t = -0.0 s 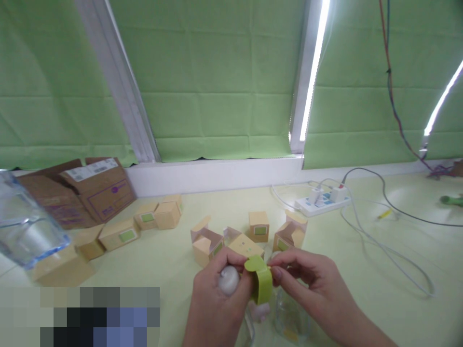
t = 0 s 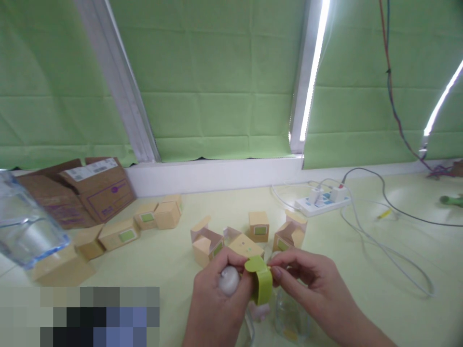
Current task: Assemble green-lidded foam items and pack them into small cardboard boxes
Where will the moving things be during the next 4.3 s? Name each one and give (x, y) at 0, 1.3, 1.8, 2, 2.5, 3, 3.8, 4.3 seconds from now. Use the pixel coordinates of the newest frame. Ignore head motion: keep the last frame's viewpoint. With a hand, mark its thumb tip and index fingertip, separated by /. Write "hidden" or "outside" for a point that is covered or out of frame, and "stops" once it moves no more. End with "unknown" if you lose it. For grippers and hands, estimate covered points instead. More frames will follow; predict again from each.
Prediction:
green plastic lid: (260, 279) (271, 275) (269, 268) (269, 267) (271, 266) (274, 258) (271, 274) (270, 273)
white foam piece: (229, 280) (234, 281) (243, 288) (238, 287) (241, 288) (229, 280) (230, 280) (224, 277)
yellow plastic ring: (271, 271) hidden hidden hidden hidden (264, 284) hidden hidden
left hand: (255, 268)/(251, 277) (258, 264)/(257, 270) (262, 276)/(268, 290) (256, 273)/(265, 281) (256, 274)/(266, 275) (242, 266)/(245, 275) (245, 262)/(245, 269) (241, 258)/(240, 281)
right hand: (272, 271)/(267, 275) (267, 293)/(259, 255) (267, 288)/(262, 252) (266, 288)/(262, 252) (269, 285)/(263, 251) (275, 275)/(268, 242) (270, 275)/(260, 253) (274, 278)/(264, 275)

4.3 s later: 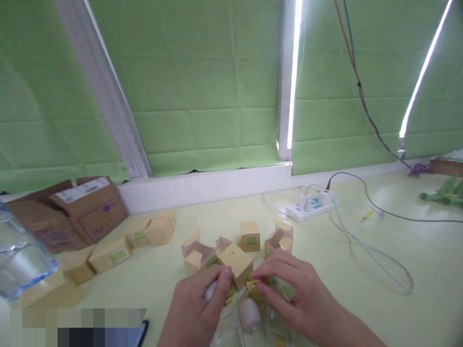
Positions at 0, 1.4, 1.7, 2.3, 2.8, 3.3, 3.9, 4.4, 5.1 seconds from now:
white foam piece: (212, 291) hidden hidden hidden hidden hidden (187, 326) stops
small cardboard box: (250, 236) (250, 236) (252, 233) (258, 243) (268, 278) (281, 286) (292, 268) (292, 266) (289, 270)
right hand: (261, 288)/(251, 286) (272, 288)/(289, 316) (263, 295)/(289, 312) (269, 286)/(280, 234) (267, 303)/(264, 253) (273, 299)/(267, 263) (298, 260)/(287, 248) (291, 261)/(283, 248) (288, 261)/(283, 250)

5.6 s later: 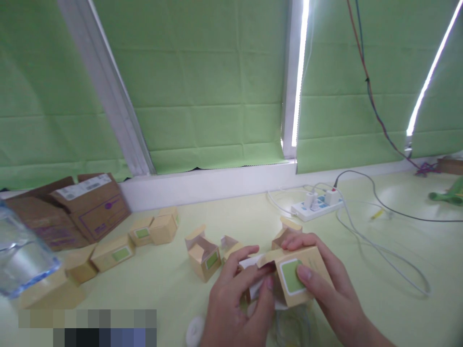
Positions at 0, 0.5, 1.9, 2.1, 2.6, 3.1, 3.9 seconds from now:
small cardboard box: (300, 276) (282, 260) hidden hidden (262, 234) stops
green plastic lid: hidden (223, 255) (234, 258) (239, 258) (282, 252) (265, 258) (276, 269)
pale pink foam piece: hidden hidden hidden (234, 274) (278, 264) (259, 270) (264, 279)
clear plastic cup: hidden (236, 263) (233, 275) (233, 277) (242, 281) (243, 291) (256, 303)
yellow plastic ring: hidden (208, 249) (237, 243) (242, 245) (286, 237) (275, 253) hidden
left hand: (266, 278)/(279, 268) (212, 246)/(215, 251) (238, 251)/(229, 242) (246, 258)/(239, 244) (257, 269)/(260, 262) (267, 277)/(265, 271) (268, 283)/(274, 283)
right hand: (299, 267)/(291, 254) (286, 256)/(285, 239) unknown

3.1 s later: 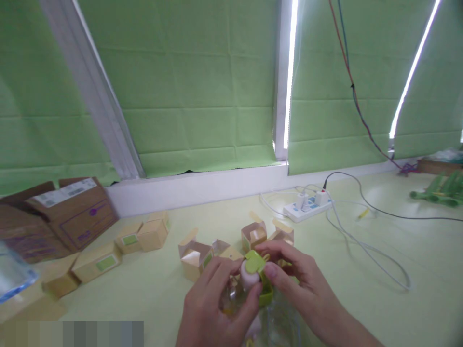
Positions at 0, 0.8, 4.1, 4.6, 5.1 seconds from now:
green plastic lid: (255, 263) (267, 274) (257, 274) (256, 278) (247, 283)
pale pink foam piece: (250, 276) (254, 284) (251, 288) (248, 293) (220, 274)
clear plastic cup: (233, 298) (246, 310) (182, 299) stops
left hand: (257, 282)/(256, 276) (259, 288)/(264, 288) (246, 296)/(254, 272) unknown
right hand: (263, 267)/(255, 255) (264, 279)/(259, 268) (258, 285)/(247, 270) (256, 286)/(246, 275) (252, 305)/(245, 267)

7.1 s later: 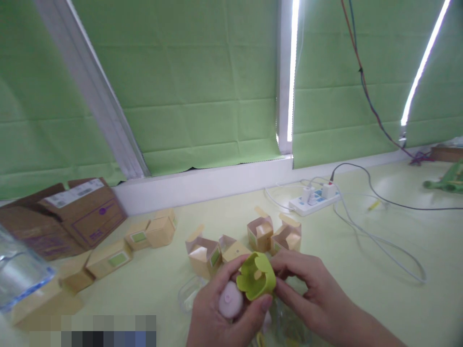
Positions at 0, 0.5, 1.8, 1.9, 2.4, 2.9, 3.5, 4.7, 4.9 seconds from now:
green plastic lid: (256, 276) (261, 282) (267, 278) (279, 254) (285, 252) (324, 311) hidden hidden hidden
pale pink foam piece: (231, 300) (235, 307) (225, 305) (209, 298) (215, 298) (227, 313) (237, 318) (250, 291) (250, 292)
small yellow peg: (258, 274) (260, 278) (227, 270) (225, 270) (233, 268) (249, 280) (254, 292) hidden hidden
left hand: (263, 291)/(254, 261) (264, 301)/(255, 263) (239, 282)/(245, 288) (228, 272)/(228, 282) (232, 276)/(234, 283) (242, 288)/(247, 298) (252, 293)/(256, 306) (253, 299)/(262, 288) (252, 295)/(263, 287)
right hand: (269, 281)/(268, 290) (270, 279)/(261, 288) (271, 293)/(266, 260) (281, 263)/(276, 235) (285, 267)/(291, 260) (330, 337)/(336, 328) (261, 292)/(257, 301) (271, 313)/(273, 324) (270, 293)/(276, 310)

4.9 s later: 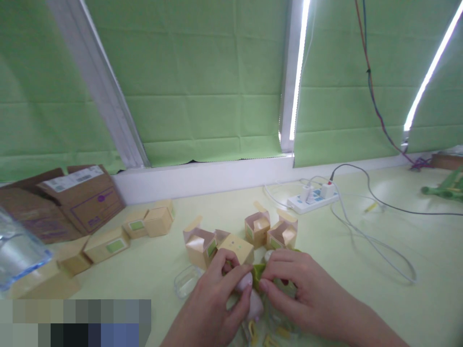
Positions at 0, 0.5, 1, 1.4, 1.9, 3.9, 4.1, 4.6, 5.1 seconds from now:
green plastic lid: (258, 275) (258, 275) (261, 279) (265, 280) (264, 278) (259, 270) (259, 272) (267, 282) (267, 282)
small yellow peg: hidden hidden hidden hidden hidden (230, 288) (237, 286) (254, 281) hidden
left hand: (245, 285)/(257, 278) (243, 281)/(255, 280) (245, 281)/(256, 281) (246, 283)/(257, 287) (248, 287)/(261, 288) (210, 281)/(217, 269) (227, 288)/(233, 287) (243, 277)/(241, 292) (224, 282)/(228, 276)
right hand: (263, 283)/(269, 300) (272, 258)/(282, 278) (268, 279)/(268, 293) (279, 279)/(256, 285) (279, 272)/(258, 275) (272, 270)/(258, 274) (270, 271)/(257, 275) (254, 288)/(248, 281) (255, 280)/(248, 285)

